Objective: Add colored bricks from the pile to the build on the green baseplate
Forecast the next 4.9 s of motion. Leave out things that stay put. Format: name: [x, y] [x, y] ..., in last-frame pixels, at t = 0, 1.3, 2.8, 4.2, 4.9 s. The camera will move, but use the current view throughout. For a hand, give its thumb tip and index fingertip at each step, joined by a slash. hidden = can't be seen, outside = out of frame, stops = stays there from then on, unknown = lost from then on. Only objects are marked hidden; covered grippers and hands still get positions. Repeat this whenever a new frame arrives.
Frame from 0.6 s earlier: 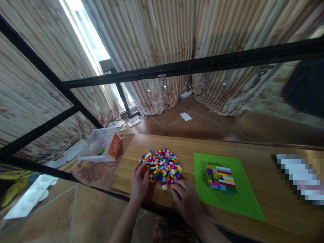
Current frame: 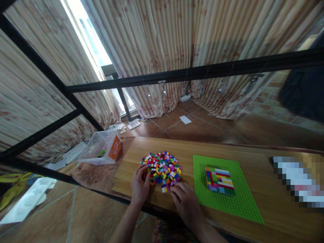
small orange brick: hidden hidden [202, 207] [236, 199] [236, 199]
left hand: [149, 173]/[149, 168] [145, 175]/[148, 169] [205, 206]/[201, 204] [199, 195]/[203, 189] [202, 197]/[208, 190]
right hand: [173, 191]/[169, 192] [174, 191]/[170, 190] [206, 218]/[202, 205] [236, 204]/[237, 198] [235, 203]/[235, 197]

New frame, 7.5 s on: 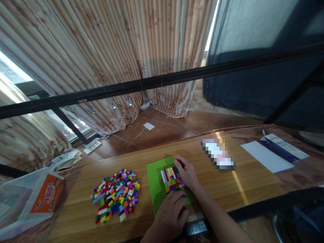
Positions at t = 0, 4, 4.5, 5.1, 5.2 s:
small orange brick: [176, 159] [175, 160] [174, 162] [169, 171] [169, 172]
left hand: [185, 212]/[192, 202] [189, 212]/[190, 204] [173, 207]/[178, 203] [167, 197]/[164, 181] [167, 196]/[164, 181]
right hand: [176, 161]/[173, 159] [174, 162]/[173, 159] [173, 165]/[173, 161] [169, 176]/[163, 171] [169, 176]/[163, 168]

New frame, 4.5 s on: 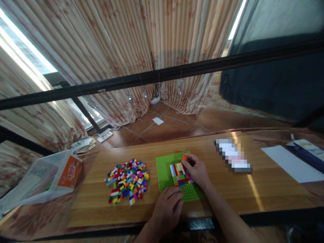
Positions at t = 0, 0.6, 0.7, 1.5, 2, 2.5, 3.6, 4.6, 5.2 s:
small orange brick: [184, 158] [179, 166] [179, 166] [173, 167] [174, 166] [174, 165] [172, 166] [172, 167] [171, 164]
left hand: [180, 200]/[186, 197] [175, 190]/[173, 175] [174, 189]/[173, 175] [176, 189]/[169, 168] [176, 188]/[172, 165] [176, 188]/[172, 165] [176, 190]/[177, 167] [175, 191]/[175, 166] [149, 210]/[153, 196]
right hand: [183, 160]/[183, 156] [178, 170]/[173, 165] [178, 171]/[173, 162] [174, 168]/[173, 168] [174, 167]/[172, 168] [174, 168]/[173, 166] [188, 165]/[181, 163] [187, 166]/[180, 165] [185, 171]/[183, 168]

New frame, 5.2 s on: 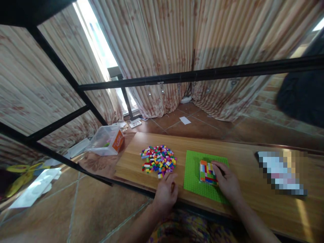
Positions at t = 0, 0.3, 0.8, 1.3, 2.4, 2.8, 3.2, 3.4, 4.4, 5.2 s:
long red brick: [147, 168] [147, 168] [147, 165] [147, 160] [198, 181] [217, 165] [206, 156] stops
small white brick: [147, 165] [147, 165] hidden hidden [193, 181] [189, 174] [188, 157] [191, 152] hidden hidden
left hand: [174, 185]/[179, 176] [151, 178]/[152, 172] [145, 167]/[147, 163] [147, 163]/[146, 162] [199, 186]/[198, 176] [192, 178]/[194, 177] [188, 157]/[188, 158] [192, 151]/[191, 153] [202, 155]/[200, 157] [200, 155]/[201, 158]
right hand: [214, 166]/[211, 164] [208, 161]/[205, 160] [210, 160]/[208, 159] [210, 159]/[208, 157] [204, 183]/[201, 189] [222, 168]/[220, 169] [211, 157]/[208, 157] [211, 157]/[208, 157] [209, 156]/[206, 157] [208, 157]/[205, 158]

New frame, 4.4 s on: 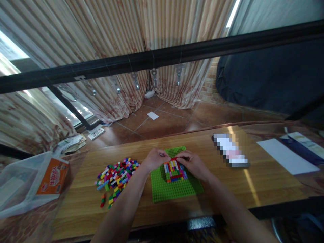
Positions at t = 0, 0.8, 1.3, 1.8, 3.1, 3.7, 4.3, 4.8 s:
long red brick: [173, 159] [173, 160] [173, 156] [171, 154] [197, 164] stops
small white brick: hidden hidden hidden hidden [172, 170] [172, 160] stops
left hand: [170, 159]/[169, 161] [168, 159]/[170, 162] [165, 156]/[167, 161] [158, 156]/[160, 157] [169, 171]/[172, 165] [160, 161]/[164, 155] [169, 159]/[171, 153] [170, 160]/[171, 156]
right hand: [177, 159]/[175, 160] [176, 159]/[174, 160] [179, 156]/[174, 154] [177, 150]/[173, 150] [180, 173]/[175, 168] [176, 162]/[174, 162] [172, 165]/[168, 165] [186, 162]/[184, 159]

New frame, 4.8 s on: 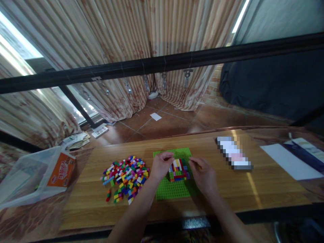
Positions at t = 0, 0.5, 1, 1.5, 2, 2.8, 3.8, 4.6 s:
long red brick: [199, 162] [199, 160] [177, 157] [176, 158] [178, 159] stops
left hand: [173, 159]/[175, 156] [172, 159]/[174, 156] [171, 159]/[174, 155] [173, 159]/[175, 156] [174, 159]/[176, 157] [174, 159]/[177, 159] [160, 169]/[162, 165] [131, 206]/[132, 198]
right hand: [190, 162]/[187, 160] [198, 160]/[196, 160] [180, 157]/[176, 160] [177, 158]/[174, 162] [181, 157]/[178, 158] [182, 157]/[180, 159] [204, 164]/[200, 165] [141, 206]/[136, 209]

